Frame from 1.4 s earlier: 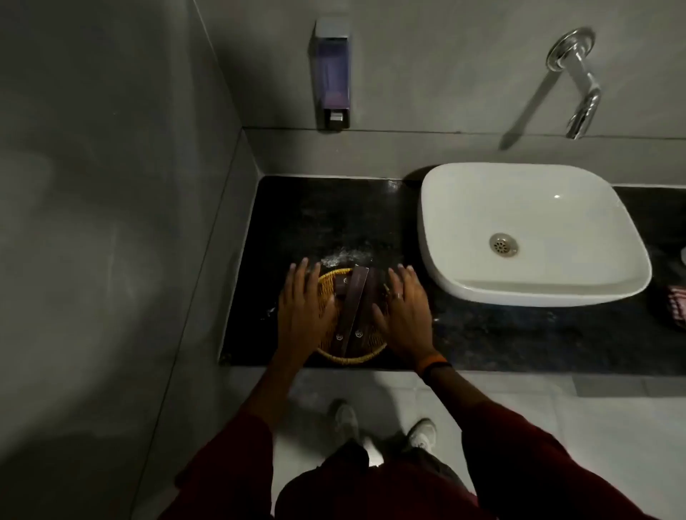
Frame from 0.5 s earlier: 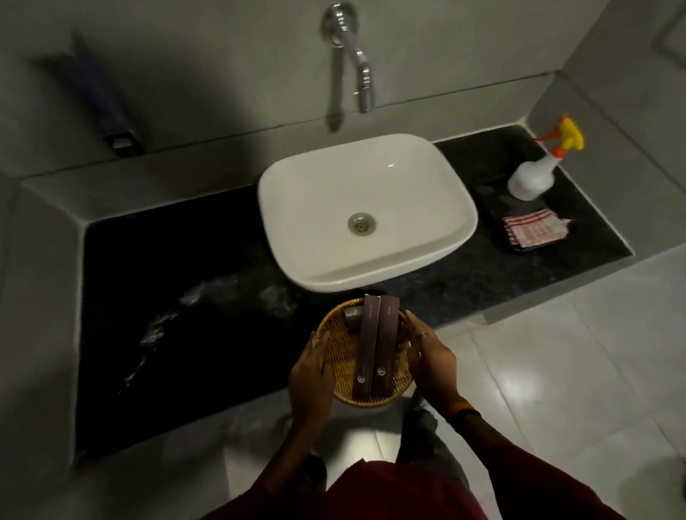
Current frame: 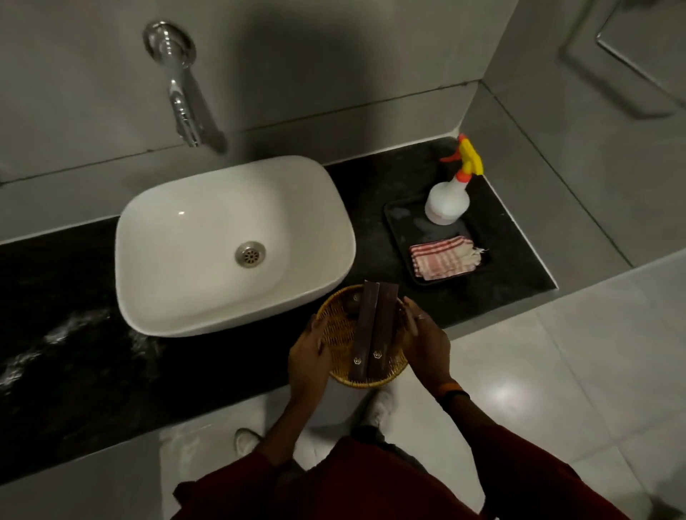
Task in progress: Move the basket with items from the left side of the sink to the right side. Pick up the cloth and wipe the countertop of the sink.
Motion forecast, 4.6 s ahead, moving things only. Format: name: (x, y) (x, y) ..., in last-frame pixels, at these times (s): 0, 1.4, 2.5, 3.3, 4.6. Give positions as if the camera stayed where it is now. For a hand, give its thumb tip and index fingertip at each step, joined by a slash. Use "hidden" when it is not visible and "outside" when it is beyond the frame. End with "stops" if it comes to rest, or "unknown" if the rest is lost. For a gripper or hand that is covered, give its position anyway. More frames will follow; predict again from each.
red and white checked cloth: (445, 258) (438, 254) (168, 396) (145, 330) (95, 323)
left hand: (321, 347)/(324, 316) (429, 240)/(431, 248) (116, 408)/(123, 389) (103, 404)/(84, 376) (83, 313)/(75, 290)
right hand: (399, 319)/(403, 299) (443, 241)/(441, 232) (167, 393)/(162, 374) (102, 350)/(139, 311) (111, 356)/(128, 320)

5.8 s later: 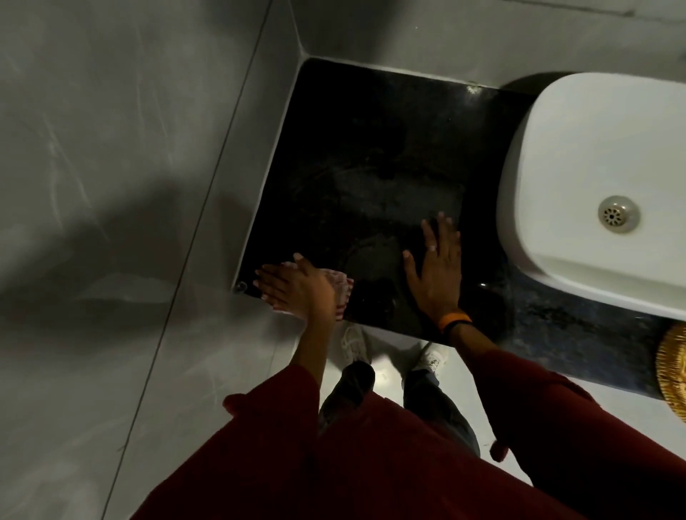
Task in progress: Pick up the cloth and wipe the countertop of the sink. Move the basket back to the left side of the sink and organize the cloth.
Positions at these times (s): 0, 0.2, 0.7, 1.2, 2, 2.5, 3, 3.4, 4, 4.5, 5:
round wicker basket with items: (674, 370) (674, 370) (674, 370) (674, 370) (674, 370) (674, 370) (674, 370) (674, 370) (674, 370) outside (487, 336)
red and white checked cloth: (319, 291) (320, 293) (333, 299) (423, 322) (416, 281) (390, 206) (399, 178) (403, 192) stops
left hand: (295, 258)/(263, 268) (281, 241)/(262, 228) (309, 241)/(311, 216) (312, 246)/(310, 217) (319, 250)/(316, 219) (348, 229)/(342, 196) (361, 204)/(351, 171) (406, 260)/(398, 219) (680, 391)/(677, 340) outside (449, 338)/(466, 308)
right hand: (408, 252)/(426, 224) (334, 289)/(333, 272) (349, 310)/(325, 292) (432, 344)/(415, 317) (407, 307)/(418, 272) (378, 229)/(389, 195) (386, 196)/(408, 164) (435, 270)/(464, 241) outside outside (579, 353)/(571, 343)

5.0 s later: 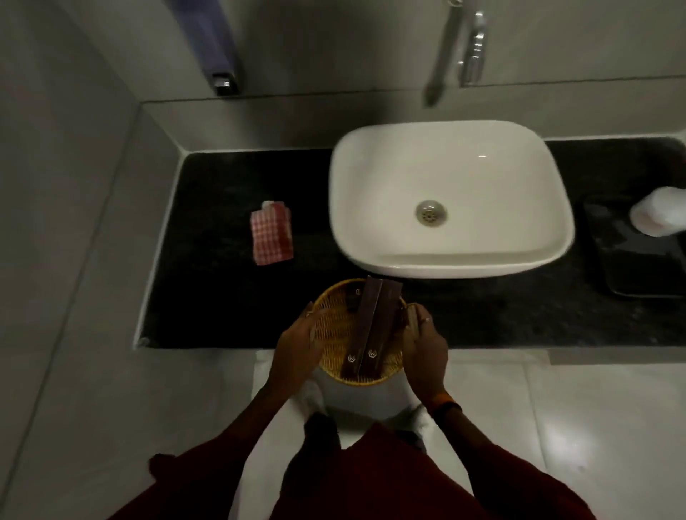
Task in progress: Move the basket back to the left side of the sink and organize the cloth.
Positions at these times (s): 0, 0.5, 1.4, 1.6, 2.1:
round wicker basket with items: (360, 331) (262, 309) (272, 309) stops
red and white checked cloth: (271, 233) (271, 233) (270, 231) (274, 227) (277, 203)
left hand: (314, 336)/(324, 308) (213, 321)/(222, 291) (249, 233)/(243, 214) (264, 231)/(264, 220) (265, 209)/(267, 186)
right hand: (408, 319)/(404, 313) (293, 295)/(303, 282) (271, 222)/(282, 218) (267, 224)/(283, 213) (279, 205)/(286, 184)

